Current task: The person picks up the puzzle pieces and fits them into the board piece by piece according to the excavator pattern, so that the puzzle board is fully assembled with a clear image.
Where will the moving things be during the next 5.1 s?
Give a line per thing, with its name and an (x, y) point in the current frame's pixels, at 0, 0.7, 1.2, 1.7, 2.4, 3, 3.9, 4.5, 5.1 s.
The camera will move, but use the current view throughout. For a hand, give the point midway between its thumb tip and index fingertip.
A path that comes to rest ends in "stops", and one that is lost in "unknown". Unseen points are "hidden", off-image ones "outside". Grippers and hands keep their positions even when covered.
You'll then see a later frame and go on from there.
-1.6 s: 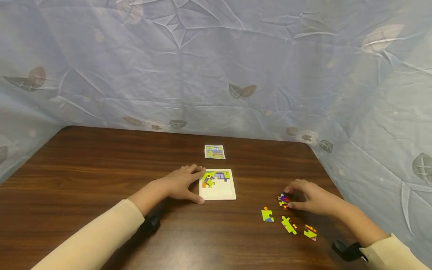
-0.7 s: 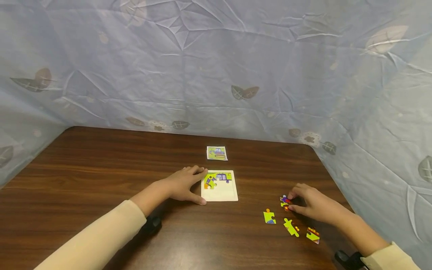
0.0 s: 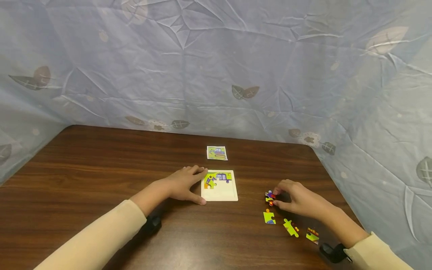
purple, green and orange puzzle piece: (270, 198) (243, 189) (230, 185) (221, 183) stops
right hand: (273, 199) (246, 190) (232, 186) (224, 184) (222, 184) (221, 186) (218, 186) (225, 182) (263, 185)

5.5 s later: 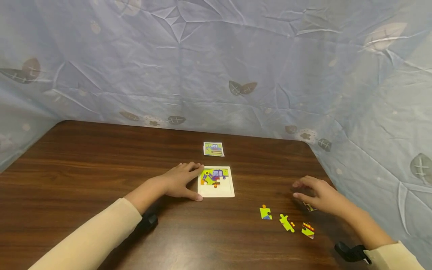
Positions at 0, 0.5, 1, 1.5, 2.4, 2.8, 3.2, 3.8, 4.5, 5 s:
purple and red striped puzzle piece: (309, 205) (309, 205) (310, 204) (308, 203) (307, 202) (306, 202) (293, 197) (254, 187) (227, 182) (224, 180)
right hand: (292, 192) (307, 205) (307, 207) (305, 205) (311, 206) (310, 206) (297, 200) (259, 189) (232, 183) (228, 183)

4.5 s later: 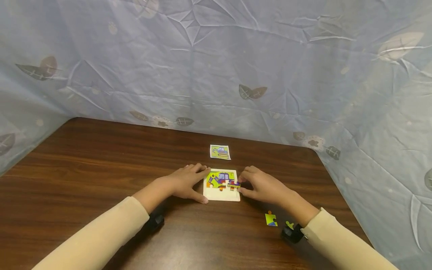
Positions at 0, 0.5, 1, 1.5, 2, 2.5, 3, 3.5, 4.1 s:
right hand: (239, 187) (234, 186) (234, 186) (230, 186) (229, 187) (230, 188) (243, 191) (266, 205) (273, 220)

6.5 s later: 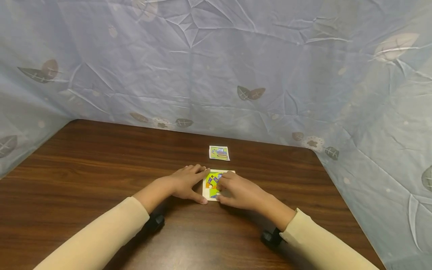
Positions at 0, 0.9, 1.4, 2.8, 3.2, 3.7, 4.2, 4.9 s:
narrow green puzzle piece with orange dots: (291, 230) (291, 230) (291, 230) (291, 230) (291, 230) (291, 230) (290, 228) (275, 210)
right hand: (217, 194) (212, 194) (212, 194) (237, 194) (266, 202) (286, 224) (288, 231) (273, 211)

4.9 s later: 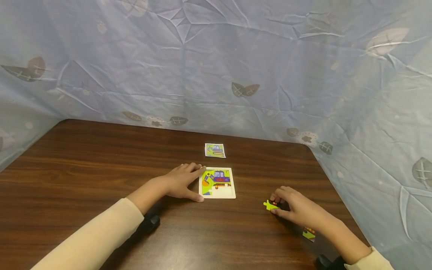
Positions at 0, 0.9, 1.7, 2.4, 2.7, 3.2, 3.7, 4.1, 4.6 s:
narrow green puzzle piece with orange dots: (271, 205) (271, 208) (237, 194) (220, 191) stops
right hand: (269, 207) (274, 209) (242, 195) (225, 192) (221, 192) (221, 192) (218, 193) (216, 194) (220, 193)

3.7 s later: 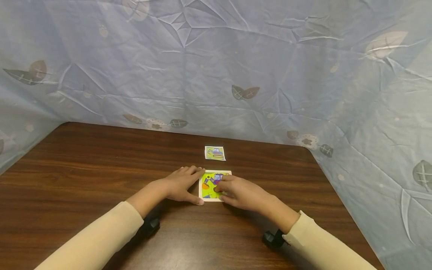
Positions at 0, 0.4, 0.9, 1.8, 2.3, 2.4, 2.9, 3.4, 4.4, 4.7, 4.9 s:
green corner puzzle piece with orange-dotted stripe: (310, 237) (310, 237) (310, 237) (310, 237) (310, 237) (310, 237) (310, 236) (309, 235) (285, 201) (268, 197) (257, 195)
right hand: (218, 196) (216, 196) (220, 196) (271, 203) (301, 224) (306, 228) (311, 241) (309, 239) (286, 205) (270, 200) (259, 198)

